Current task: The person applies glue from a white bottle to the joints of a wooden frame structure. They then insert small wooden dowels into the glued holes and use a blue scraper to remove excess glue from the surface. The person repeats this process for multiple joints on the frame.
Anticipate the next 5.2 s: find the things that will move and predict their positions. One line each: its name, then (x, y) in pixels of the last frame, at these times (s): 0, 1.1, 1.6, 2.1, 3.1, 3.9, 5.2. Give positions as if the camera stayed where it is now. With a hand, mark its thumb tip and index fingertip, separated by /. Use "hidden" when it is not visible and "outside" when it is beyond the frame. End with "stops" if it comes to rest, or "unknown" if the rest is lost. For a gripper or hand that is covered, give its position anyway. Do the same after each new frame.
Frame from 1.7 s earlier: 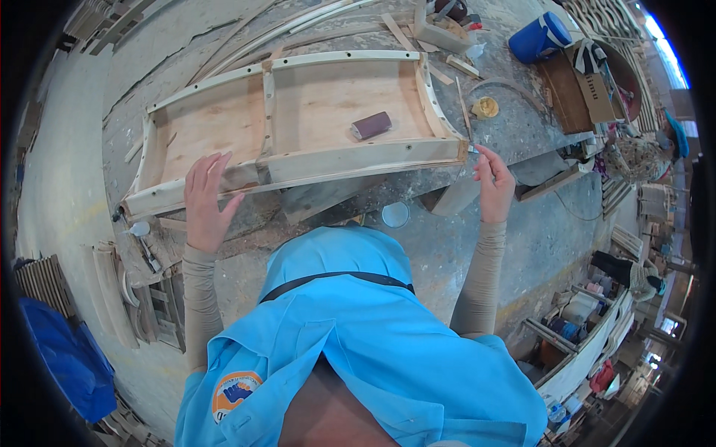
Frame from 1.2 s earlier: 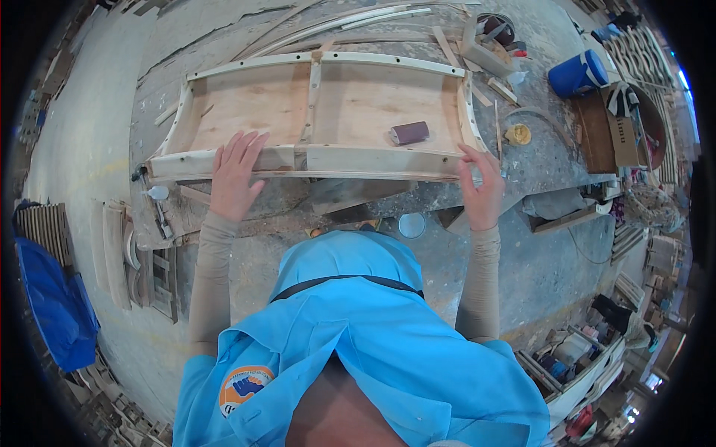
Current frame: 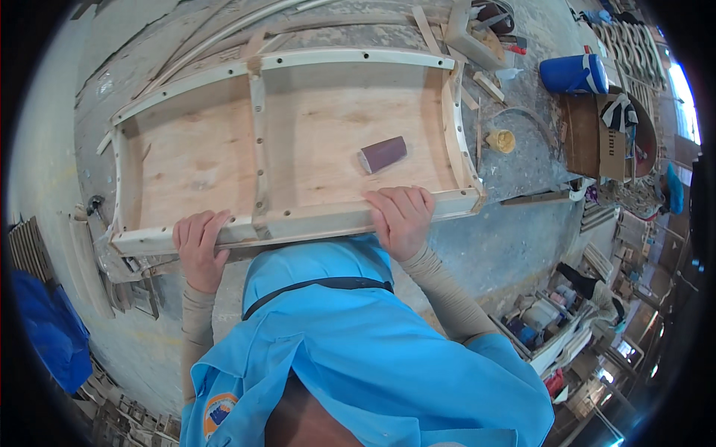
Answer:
curved wooden frame with plywood panel: (280, 148) (277, 136) (275, 142) (280, 150) (276, 136) (271, 132) (275, 125)
left hand: (223, 248)/(224, 214) (230, 240)/(230, 213) (231, 240)/(234, 214) (232, 239)/(238, 215) (233, 230)/(236, 199) (239, 228)/(235, 198) (217, 256)/(187, 236)
right hand: (372, 211)/(369, 192) (370, 213)/(367, 195) (374, 213)/(370, 196) (378, 212)/(374, 193) (382, 179)/(375, 163) (385, 175)/(375, 159) (382, 174)/(374, 155)

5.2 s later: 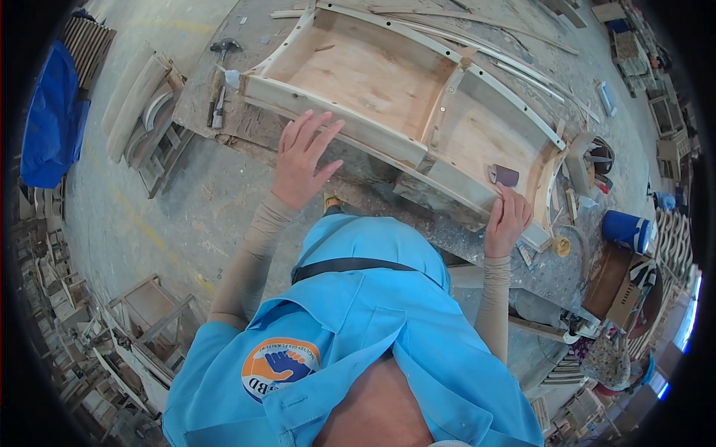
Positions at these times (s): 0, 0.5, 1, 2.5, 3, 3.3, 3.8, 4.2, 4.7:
curved wooden frame with plywood panel: (423, 121) (425, 118) (433, 106) (432, 109) (429, 115) (429, 115) (429, 115) (427, 111) (421, 116)
left hand: (334, 164)/(340, 123) (330, 174)/(341, 139) (288, 152)/(292, 123) (251, 86)/(241, 70) (234, 92)/(214, 70) (203, 89)/(181, 72) (401, 51)/(421, 30) (429, 60)/(446, 45) (415, 53)/(430, 44)
right hand: (498, 201)/(501, 185) (440, 173)/(442, 152) (438, 166)/(440, 150) (440, 168)/(447, 148) (436, 168)/(444, 148) (439, 191)/(458, 175) (423, 208)/(420, 190) (453, 226)/(469, 214) (459, 224)/(476, 213)

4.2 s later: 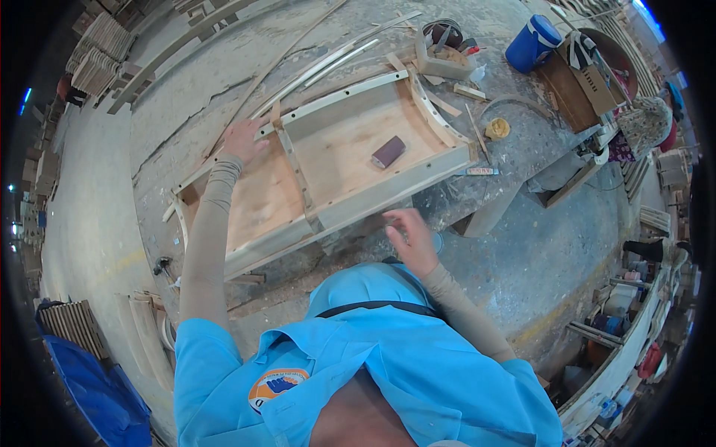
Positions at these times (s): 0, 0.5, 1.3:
curved wooden frame with plywood panel: (304, 173) (303, 182) (303, 190)
left hand: (265, 145)/(263, 122) (256, 149)/(257, 131) (247, 145)/(243, 128)
right hand: (391, 231)/(393, 210) (397, 221)/(404, 197) (395, 236)/(401, 214)

